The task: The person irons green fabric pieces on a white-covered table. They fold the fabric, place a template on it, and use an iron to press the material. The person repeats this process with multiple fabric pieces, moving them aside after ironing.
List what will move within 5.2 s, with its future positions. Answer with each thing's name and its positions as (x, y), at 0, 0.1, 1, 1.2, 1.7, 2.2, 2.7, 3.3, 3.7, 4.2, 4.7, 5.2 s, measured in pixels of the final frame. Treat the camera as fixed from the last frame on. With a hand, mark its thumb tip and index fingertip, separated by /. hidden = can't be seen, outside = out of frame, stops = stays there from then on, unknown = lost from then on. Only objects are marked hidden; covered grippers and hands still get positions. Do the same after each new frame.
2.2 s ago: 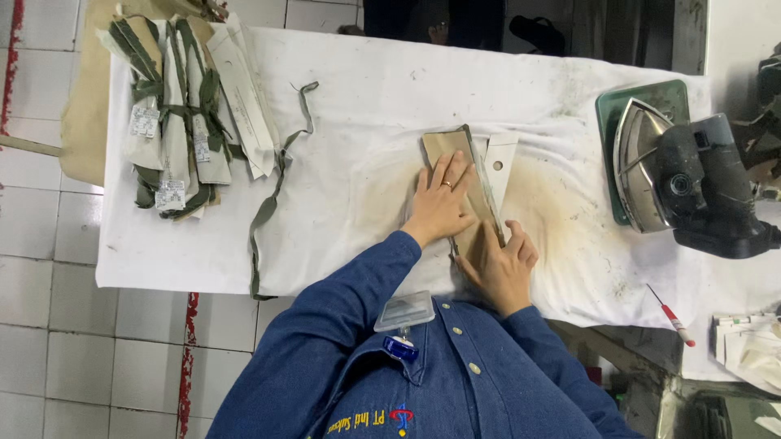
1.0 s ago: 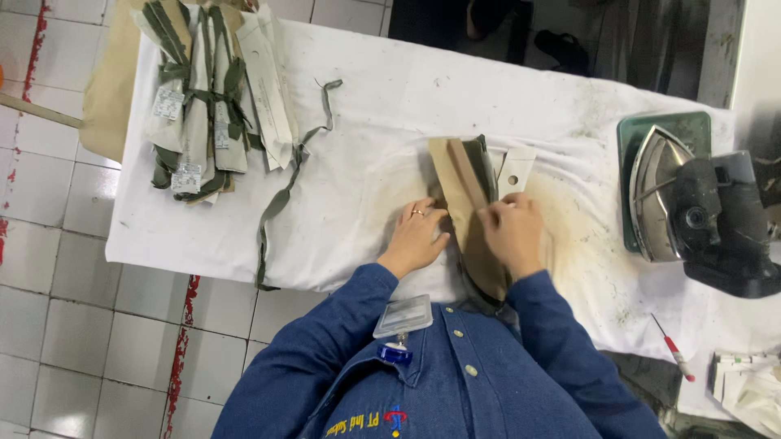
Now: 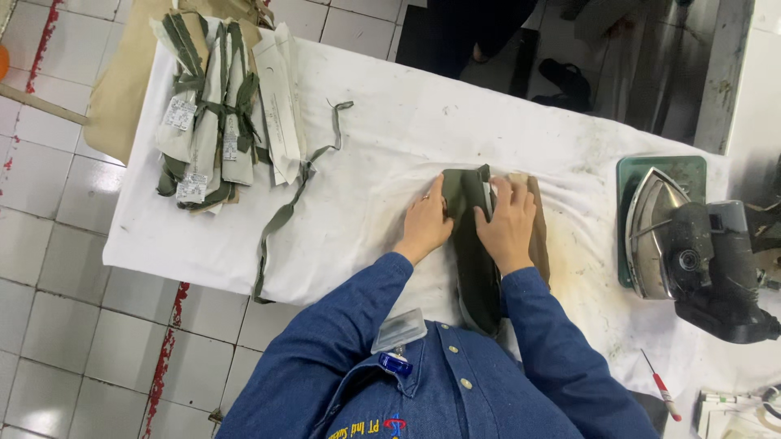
green fabric stack: (473, 250) (473, 249) (524, 181) (496, 139) (469, 142) (467, 138) (467, 138) (467, 138) (467, 138) (467, 138) hidden hidden
green fabric stack: hidden hidden (489, 205) (489, 205) (489, 205) (464, 245) (471, 238) (468, 242) (460, 258) (458, 203) (468, 142) (466, 128)
brown paper strip: (537, 232) (537, 232) (522, 251) (522, 251) (522, 251) (522, 251) (522, 251) (522, 251) (522, 251) (522, 251) (522, 251) (589, 254)
brown and white paper strips: hidden hidden (473, 250) (473, 250) (473, 250) (493, 228) (426, 269) (397, 262) (409, 267) (409, 267) (409, 267) (402, 252)
left hand: (450, 221)/(440, 176) (449, 221)/(440, 176) (481, 264)/(474, 264) (428, 152)/(416, 161) (398, 139)/(371, 120) (440, 231)/(434, 206) (416, 235)/(394, 195) (386, 242)/(351, 195) (439, 240)/(426, 180) (378, 169)/(375, 164) (402, 147)/(368, 102) (410, 239)/(354, 196)
right hand: (480, 210)/(493, 183) (479, 216)/(487, 199) (551, 161)/(573, 150) (558, 133)/(599, 104) (482, 224)/(507, 214) (505, 244)/(514, 225) (454, 284)/(450, 263) (473, 241)/(487, 225) (470, 243)/(461, 227) (523, 229)/(524, 226) (541, 166)/(581, 136) (585, 269)/(585, 263)

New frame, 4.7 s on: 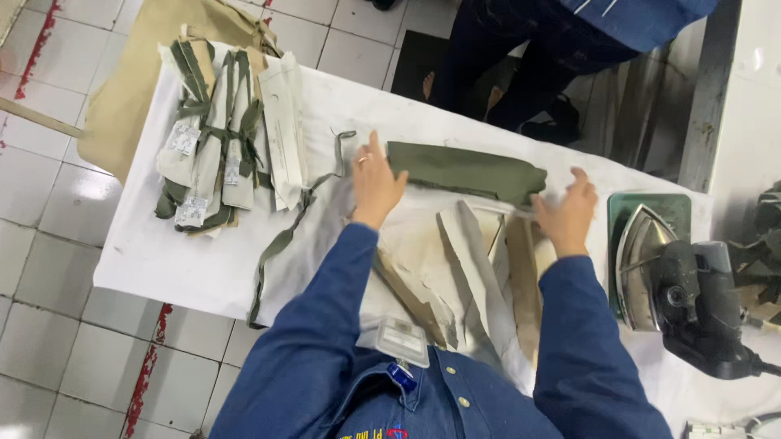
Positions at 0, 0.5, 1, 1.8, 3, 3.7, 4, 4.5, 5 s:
brown paper strip: (524, 280) (586, 292) (449, 275) (536, 313) hidden hidden hidden hidden hidden
brown and white paper strips: (412, 296) (403, 281) (413, 284) (523, 287) hidden hidden hidden hidden hidden
white paper strip: (478, 278) (478, 278) (475, 266) (534, 316) hidden hidden hidden hidden hidden
left hand: (404, 177)/(373, 134) (410, 269)/(357, 224) (414, 272)/(392, 243) (505, 290)/(520, 286) (289, 345)/(292, 335) (135, 302)/(140, 314) (107, 279)/(114, 289) (75, 288)/(62, 282) (413, 231)/(417, 210)
right hand: (537, 198)/(576, 172) (580, 301)/(580, 294) (467, 289)/(486, 264) (528, 287)/(574, 260) (276, 327)/(277, 292) (270, 323)/(263, 289) (283, 322)/(272, 286) (407, 257)/(406, 246) (519, 187)/(534, 173)

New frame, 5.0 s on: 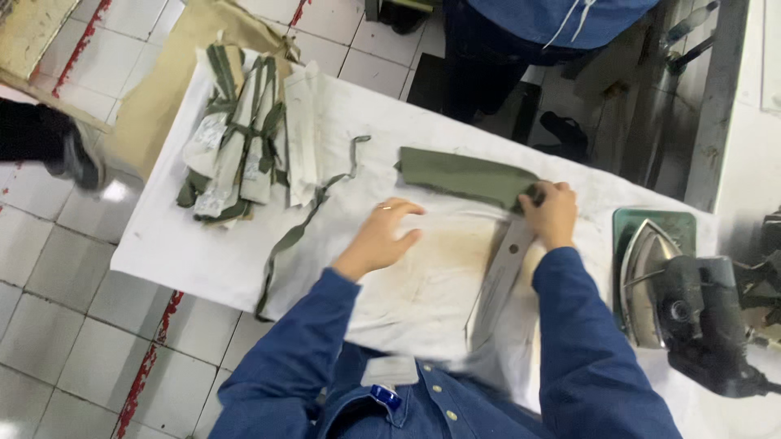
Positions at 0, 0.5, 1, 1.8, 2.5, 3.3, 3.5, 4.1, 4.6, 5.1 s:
green fabric piece: hidden hidden hidden (420, 285) (455, 290) (457, 290) (457, 289) (462, 293) (456, 291) (455, 290)
left hand: (419, 232)/(424, 212) (478, 172)/(484, 164) (492, 180)/(502, 170) (380, 254)/(371, 249) (394, 265)/(390, 268) (395, 263)/(390, 261) (396, 263)/(391, 263) (402, 261)/(411, 248) (402, 254)/(404, 246) (399, 267)/(386, 241)
right hand: (523, 199)/(537, 187) (524, 198)/(525, 197) (522, 200)/(525, 199) (473, 316)/(467, 304) (524, 299)/(528, 313) (457, 306)/(463, 277) (464, 304)/(471, 277) (516, 334)/(511, 327) (519, 306)/(519, 305) (513, 300)/(518, 294)

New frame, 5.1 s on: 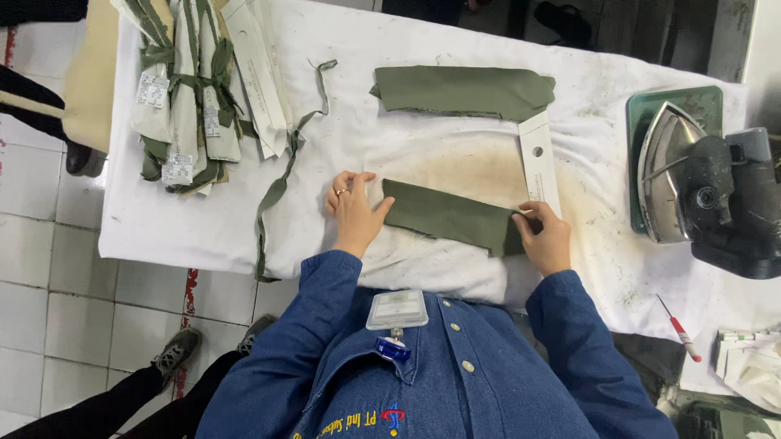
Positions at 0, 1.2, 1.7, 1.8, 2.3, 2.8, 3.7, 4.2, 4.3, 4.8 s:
white pointed template: (541, 180) (560, 181) (442, 217) (444, 219) (453, 222) stops
green fabric piece: (454, 217) (459, 221) (445, 198) (449, 200) (458, 205) stops
left hand: (390, 202)/(371, 177) (390, 196)/(378, 213) (408, 252)/(405, 212) (409, 251)/(405, 213) (409, 254)/(408, 214) (379, 216)/(383, 195) (400, 250)/(405, 215) (399, 251)/(405, 215) (399, 251)/(405, 215) (403, 235)/(420, 212)
right hand: (518, 218)/(523, 210) (602, 207)/(603, 200) (471, 216)/(481, 205) (499, 227)/(510, 215) (524, 240)/(529, 233) (529, 238)/(533, 232) (523, 235)/(526, 228) (525, 234)/(528, 228) (524, 234)/(528, 229) (522, 236)/(529, 235)

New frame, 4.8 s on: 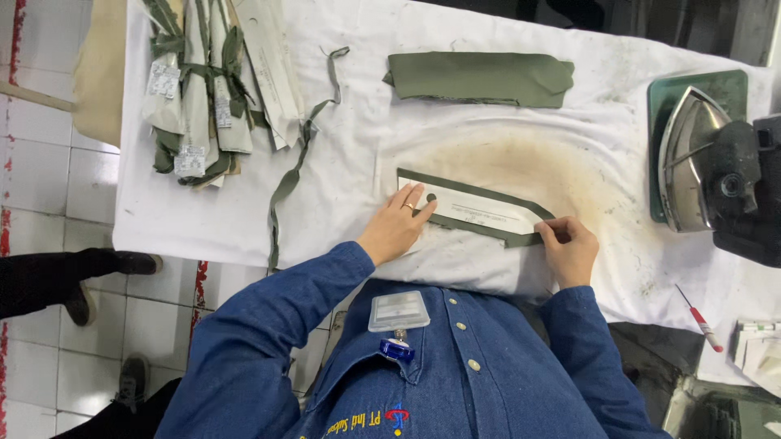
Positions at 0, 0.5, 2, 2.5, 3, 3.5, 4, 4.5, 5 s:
steam iron: (722, 174) (722, 174) (722, 174) (722, 174) (722, 174) (722, 174) (722, 174) (713, 167) (597, 254)
left hand: (418, 226)/(435, 202) (455, 220)/(446, 208) (526, 228)/(528, 226) (528, 230)/(531, 223) (530, 234)/(537, 224) (529, 232)/(536, 223) (534, 237)/(544, 225) (533, 236)/(535, 231) (528, 238)/(537, 232)
right hand: (539, 226)/(546, 224) (538, 227)/(567, 213) (534, 237)/(532, 229) (532, 237)/(528, 231) (533, 246)/(527, 238) (535, 245)/(533, 234) (546, 259)/(543, 246) (748, 156)/outside (619, 249)/(640, 238)

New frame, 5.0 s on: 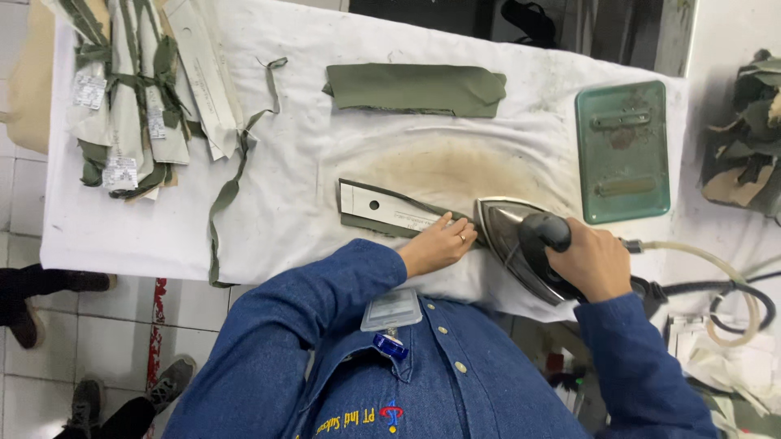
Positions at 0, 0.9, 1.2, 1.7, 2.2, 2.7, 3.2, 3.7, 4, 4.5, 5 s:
steam iron: (543, 254) (520, 240) (511, 235) (491, 238) (490, 239) (491, 238) (497, 241) (496, 241) (495, 240) (449, 221) (403, 206)
white pointed template: (408, 216) (394, 210) (389, 209) (405, 221) (402, 215) (400, 214) (407, 215) (415, 219) (424, 223) (386, 215) (367, 212)
green fabric piece: (412, 202) (394, 195) (391, 194) (404, 202) (402, 200) (400, 199) (408, 199) (416, 203) (428, 209) (382, 199) (372, 226)
left hand: (466, 240)/(474, 234) (434, 220)/(440, 210) (432, 220)/(438, 214) (382, 215)/(386, 208) (343, 200)/(338, 211) (344, 205)/(331, 212) (348, 204)/(335, 201) (401, 207)/(395, 188) (405, 209)/(408, 214) (370, 195)/(378, 173) (347, 207)/(351, 198)
right hand: (545, 248)/(565, 237) (528, 227)/(542, 213) (517, 224)/(533, 211) (475, 231)/(507, 221) (491, 235)/(511, 223) (500, 232)/(515, 223) (507, 234)/(518, 230) (508, 237)/(520, 232) (510, 233)/(518, 228) (449, 224)/(465, 202) (376, 194)/(418, 189)

